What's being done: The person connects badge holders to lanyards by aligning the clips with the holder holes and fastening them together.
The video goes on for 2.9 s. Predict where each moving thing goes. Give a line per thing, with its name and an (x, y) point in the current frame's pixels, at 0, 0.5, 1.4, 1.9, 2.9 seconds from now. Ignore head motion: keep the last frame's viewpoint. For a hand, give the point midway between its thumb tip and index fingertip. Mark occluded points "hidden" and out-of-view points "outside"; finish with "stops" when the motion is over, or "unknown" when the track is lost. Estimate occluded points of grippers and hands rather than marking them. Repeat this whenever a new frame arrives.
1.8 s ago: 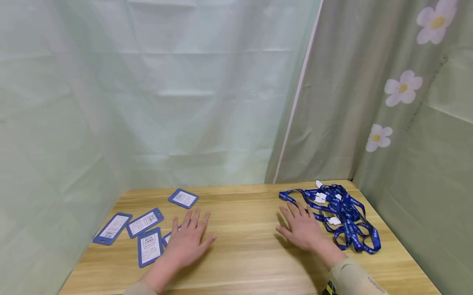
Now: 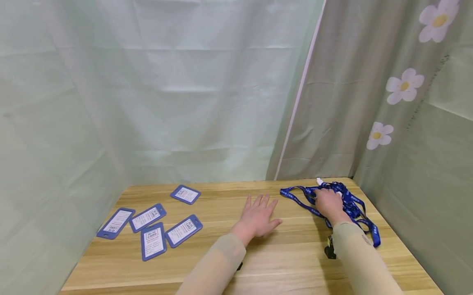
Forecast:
blue lanyard with white clip: hidden hidden (325, 198) (327, 189) (331, 172)
left hand: (272, 210) (273, 210) (275, 213) (275, 210) (281, 208)
right hand: (309, 196) (311, 195) (312, 199) (315, 173) (343, 138)

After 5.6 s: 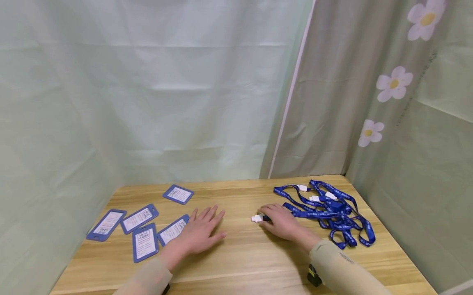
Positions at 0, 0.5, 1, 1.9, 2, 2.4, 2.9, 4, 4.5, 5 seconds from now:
blue badge holder with white card: (174, 230) (179, 229) (178, 229) (188, 225) (190, 224) (196, 222) (206, 221) (223, 220) stops
left hand: (216, 223) (174, 227) (166, 233) (176, 228) (178, 228) (184, 225) (194, 223) (207, 221) unknown

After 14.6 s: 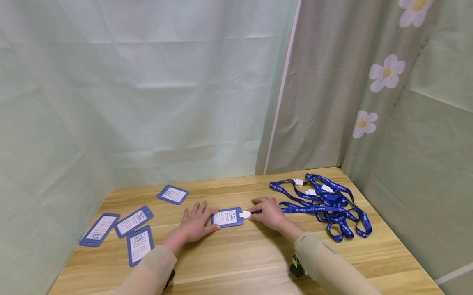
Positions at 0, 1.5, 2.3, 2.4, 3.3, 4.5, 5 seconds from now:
blue badge holder with white card: hidden (225, 217) (218, 219) (217, 218) (212, 215) (214, 213) (215, 212)
blue lanyard with white clip: (292, 210) (292, 211) (291, 211) (291, 211) (272, 215) (268, 214) (263, 209)
right hand: (240, 215) (242, 215) (246, 214) (247, 214) (253, 215) (260, 228) (247, 220)

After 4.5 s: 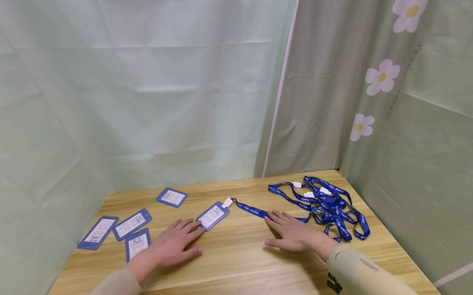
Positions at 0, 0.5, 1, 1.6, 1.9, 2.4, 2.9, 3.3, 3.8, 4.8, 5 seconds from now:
blue badge holder with white card: (212, 216) (214, 214) (217, 210) (223, 203) (226, 198) stops
blue lanyard with white clip: (266, 216) (260, 211) (263, 205) (265, 199) (269, 199) (268, 206) (273, 208) (267, 206) stops
left hand: (195, 239) (203, 237) (212, 232) (218, 220) (222, 215) (222, 214) (223, 215) (220, 212) (213, 217) (251, 236) (257, 231)
right hand: (258, 230) (246, 222) (241, 211) (242, 198) (241, 196) (233, 196) (235, 196) (241, 201) (253, 212) (300, 196) (304, 194)

